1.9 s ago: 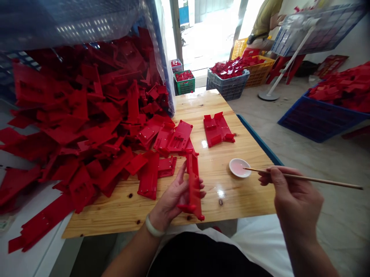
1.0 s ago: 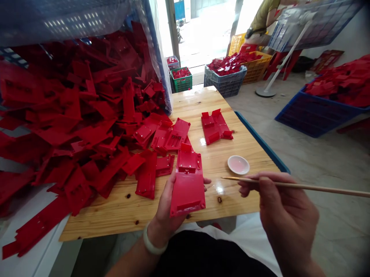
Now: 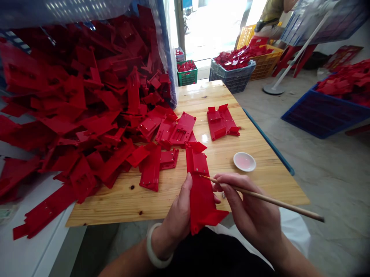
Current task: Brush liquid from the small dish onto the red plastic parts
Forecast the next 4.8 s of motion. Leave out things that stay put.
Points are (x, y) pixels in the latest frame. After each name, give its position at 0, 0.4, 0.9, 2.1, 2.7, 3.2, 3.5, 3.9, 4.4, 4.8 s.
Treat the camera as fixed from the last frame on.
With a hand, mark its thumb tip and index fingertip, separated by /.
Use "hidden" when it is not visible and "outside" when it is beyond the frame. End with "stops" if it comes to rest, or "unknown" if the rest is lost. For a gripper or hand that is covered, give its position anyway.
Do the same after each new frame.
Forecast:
long wooden brush: (261, 197) (276, 191) (271, 185) hidden (320, 193) (335, 196) (327, 209) (309, 210) (299, 210) (293, 194)
red plastic part: (202, 189) (202, 189) (204, 188) hidden (204, 125) stops
red plastic part: (184, 129) (184, 129) (184, 129) (184, 129) (181, 130) (190, 139) (202, 192) (203, 189) (205, 184) (204, 187)
right hand: (222, 186)/(216, 181) (233, 182)/(227, 178) (232, 179)/(228, 176) unknown

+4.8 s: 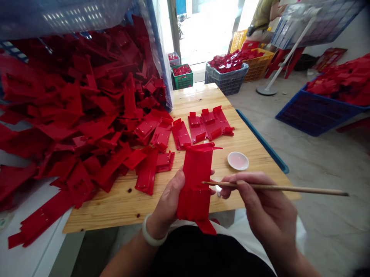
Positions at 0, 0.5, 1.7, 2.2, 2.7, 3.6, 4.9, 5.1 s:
long wooden brush: (275, 188) (260, 181) (267, 173) (301, 181) (316, 181) (262, 156) (294, 196) (288, 203)
red plastic part: (197, 186) (195, 186) (198, 181) (205, 145) (209, 123) stops
red plastic part: (181, 134) (181, 134) (181, 134) (181, 134) (188, 137) (192, 155) (201, 178) (199, 178)
left hand: (183, 169)/(205, 168) (178, 166)/(206, 169) (186, 162)/(204, 164) unknown
right hand: (237, 182)/(230, 179) (235, 178)/(227, 179) (245, 171)/(236, 171) (276, 175)/(265, 172) (285, 170)/(274, 168) (250, 155)/(249, 161) (247, 186)/(239, 181) (234, 191)/(228, 183)

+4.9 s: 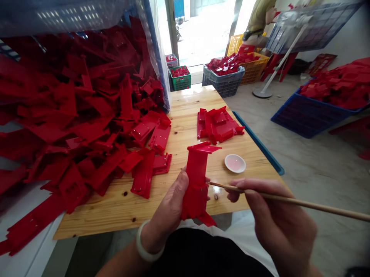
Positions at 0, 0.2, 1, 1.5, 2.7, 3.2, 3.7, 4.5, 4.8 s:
long wooden brush: (289, 201) (283, 208) (277, 191) (260, 182) (325, 189) (345, 192) (305, 181) (259, 166) (260, 160)
red plastic part: (160, 137) (160, 137) (160, 137) (160, 137) (160, 137) (160, 137) (167, 136) (194, 173) (190, 178)
left hand: (186, 171)/(203, 176) (187, 171)/(202, 174) (179, 168)/(205, 177) (177, 169)/(210, 181) unknown
right hand: (243, 190)/(235, 185) (230, 195)/(224, 187) (233, 183)/(227, 180) (236, 179)/(230, 179) (305, 179)/(288, 178) (319, 183)/(300, 179) (285, 173)/(274, 171) (247, 163)/(247, 165) (247, 159)/(246, 164)

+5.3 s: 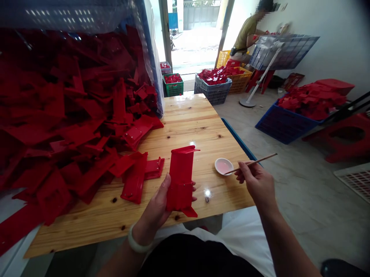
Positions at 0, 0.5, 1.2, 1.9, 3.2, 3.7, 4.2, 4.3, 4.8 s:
long wooden brush: (250, 164) (276, 181) (243, 198) (245, 181) (259, 174) (244, 176) (249, 180) (252, 181) (261, 182)
red plastic part: (182, 181) (187, 184) (187, 184) (186, 184) (194, 158) (199, 141) stops
red plastic part: hidden (121, 166) (121, 166) (121, 166) (121, 166) (117, 168) (99, 169) (101, 169) (166, 173)
left hand: (171, 172)/(191, 181) (176, 173)/(194, 182) (179, 176)/(192, 184) (171, 172)/(200, 187) (190, 145)/(195, 149) (131, 164)/(122, 163) (95, 157)/(94, 161) (95, 159)/(92, 161) (140, 198)/(144, 201)
right hand: (237, 160)/(237, 166) (249, 177)/(243, 175) (208, 194)/(202, 189) (223, 178)/(217, 178) (237, 169)/(232, 168) (241, 174)/(240, 173) (245, 179)/(241, 176) (246, 180)/(242, 178) (248, 178)/(243, 176)

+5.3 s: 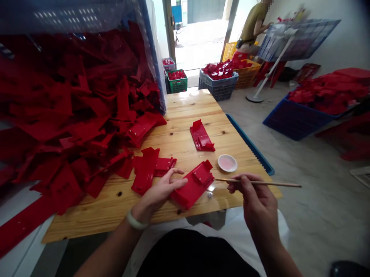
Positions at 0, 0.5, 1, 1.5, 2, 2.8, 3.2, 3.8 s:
long wooden brush: (258, 182) (249, 164) (250, 158) (251, 159) (250, 157) (250, 186) (242, 188) (244, 181)
red plastic part: (193, 185) (191, 179) (182, 183) (180, 183) (182, 185) (192, 194) (191, 192) (188, 193)
left hand: (189, 181)/(184, 177) (187, 183)/(194, 171) (176, 170)/(183, 167) (173, 169)/(182, 175) (173, 169)/(181, 173) (184, 177)/(181, 167) (184, 174)/(183, 167) (177, 173)/(192, 175)
right hand: (244, 176)/(239, 177) (237, 161)/(237, 165) (238, 155)/(239, 162) (236, 158)/(236, 164) (238, 156)/(240, 161) (215, 182)/(209, 177) (212, 185)/(206, 181) (219, 177)/(215, 177)

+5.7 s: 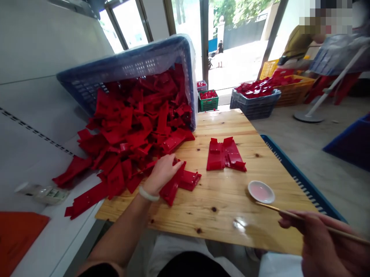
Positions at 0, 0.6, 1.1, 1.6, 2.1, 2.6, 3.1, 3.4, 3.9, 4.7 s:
long wooden brush: hidden (302, 221) (311, 222) (320, 223) (320, 233) (301, 223) (300, 233) (295, 225) (287, 215) (282, 205)
red plastic part: (173, 182) (167, 175) (202, 193) (207, 179) (207, 190) (209, 193) (211, 191) stops
left hand: (186, 163)/(183, 164) (172, 177)/(172, 171) (195, 190)/(202, 174) (200, 196)/(206, 172) (197, 172)/(222, 184) (199, 180)/(222, 187) (204, 183)/(222, 181) (203, 182)/(224, 188) (198, 176)/(227, 194) (200, 175)/(229, 195)

